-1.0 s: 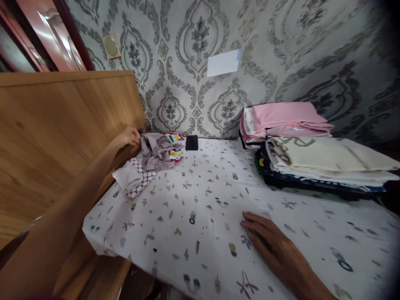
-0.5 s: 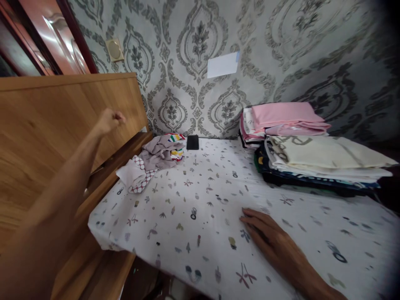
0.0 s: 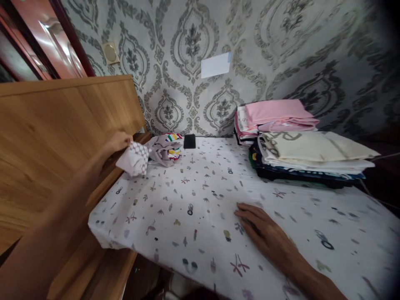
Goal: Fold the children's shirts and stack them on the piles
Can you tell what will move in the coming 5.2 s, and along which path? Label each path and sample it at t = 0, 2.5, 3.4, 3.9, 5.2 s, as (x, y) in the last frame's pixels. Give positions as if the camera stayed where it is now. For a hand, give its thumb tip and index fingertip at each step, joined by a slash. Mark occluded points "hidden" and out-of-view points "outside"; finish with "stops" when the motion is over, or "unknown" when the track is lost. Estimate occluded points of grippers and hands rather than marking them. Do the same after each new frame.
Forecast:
white shirt with red lattice pattern: (140, 158) (222, 225) (224, 208) (228, 219) (228, 211)
small white garment: (126, 161) (159, 153) stops
right hand: (241, 220)/(233, 213) (283, 208)/(280, 211) (280, 254)/(285, 260) (278, 235)/(271, 233) (243, 262)/(238, 263)

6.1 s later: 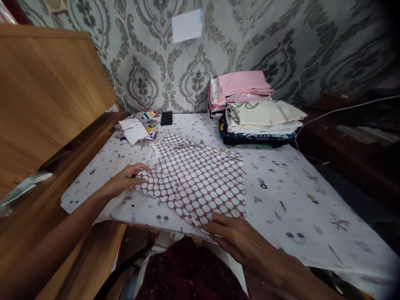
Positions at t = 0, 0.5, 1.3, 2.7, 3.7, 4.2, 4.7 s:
white shirt with red lattice pattern: (194, 178) (190, 186) (190, 186) (192, 176) (196, 178) (194, 178) (193, 164)
left hand: (147, 181)/(149, 172) (145, 170)/(149, 169) (170, 145)/(172, 140) (165, 174)/(168, 164) (136, 189)/(132, 184) unknown
right hand: (210, 231)/(203, 239) (218, 204)/(209, 204) (236, 153)/(235, 149) (206, 203)/(197, 190) (233, 244)/(218, 236) (228, 246)/(216, 236) (234, 181)/(234, 185)

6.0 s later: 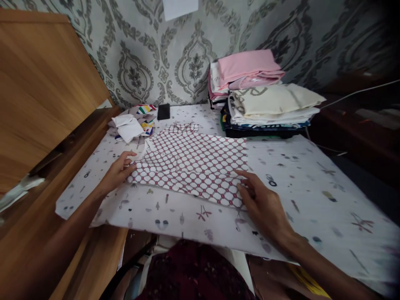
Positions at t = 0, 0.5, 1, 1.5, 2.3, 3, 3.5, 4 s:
left hand: (138, 167)/(138, 158) (157, 153)/(159, 152) (159, 150)/(162, 149) (164, 171)/(169, 161) (161, 146)/(163, 143) (156, 155)/(159, 150) (174, 128)/(181, 124) (171, 114)/(169, 117)
right hand: (238, 184)/(234, 171) (240, 183)/(233, 175) (242, 182)/(230, 178) (236, 183)/(231, 178) (224, 176)/(218, 170) (180, 150)/(179, 149) (229, 141)/(221, 139) (231, 141)/(227, 142)

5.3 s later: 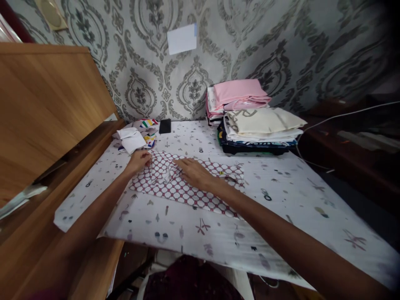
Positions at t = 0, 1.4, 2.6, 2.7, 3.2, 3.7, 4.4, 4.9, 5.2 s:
right hand: (185, 173)/(173, 165) (206, 173)/(202, 161) (220, 187)/(215, 176) (215, 185)/(209, 176) (182, 178)/(178, 177) (235, 193)/(228, 185) (239, 193)/(245, 193) (239, 196)/(247, 204) (198, 182)/(204, 186)

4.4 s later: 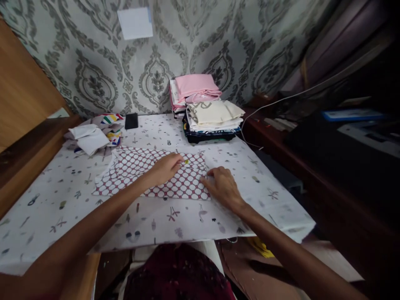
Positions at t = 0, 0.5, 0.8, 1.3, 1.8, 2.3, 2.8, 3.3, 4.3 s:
white shirt with red lattice pattern: (153, 173) (159, 174) (146, 174) (143, 172) (139, 172) (135, 171) (123, 173) (116, 172) (121, 168)
left hand: (178, 164)/(183, 163) (192, 152)/(196, 153) (163, 149)/(165, 145) (160, 152)/(163, 147) (165, 166)/(165, 155) (163, 168)/(162, 160) (133, 151)/(127, 157) (113, 157)/(112, 153) (127, 184)/(129, 176)
right hand: (202, 176)/(207, 176) (201, 178)/(207, 184) (165, 172)/(170, 176) (153, 176)/(156, 179) (172, 167)/(171, 163) (169, 168)/(172, 171) (126, 166)/(125, 170) (121, 167)/(117, 166) (143, 152)/(139, 147)

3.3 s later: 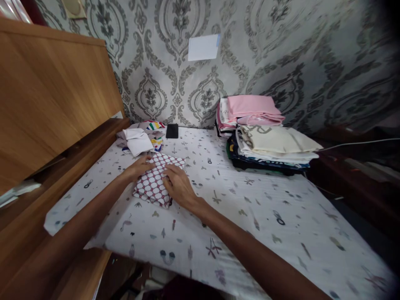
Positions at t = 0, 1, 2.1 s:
white shirt with red lattice pattern: (156, 180) (161, 177) (171, 196)
left hand: (155, 164)/(154, 160) (167, 197)/(169, 189) (145, 180)/(149, 180)
right hand: (164, 178)/(160, 175) (183, 166)/(178, 159) (189, 173)/(194, 176)

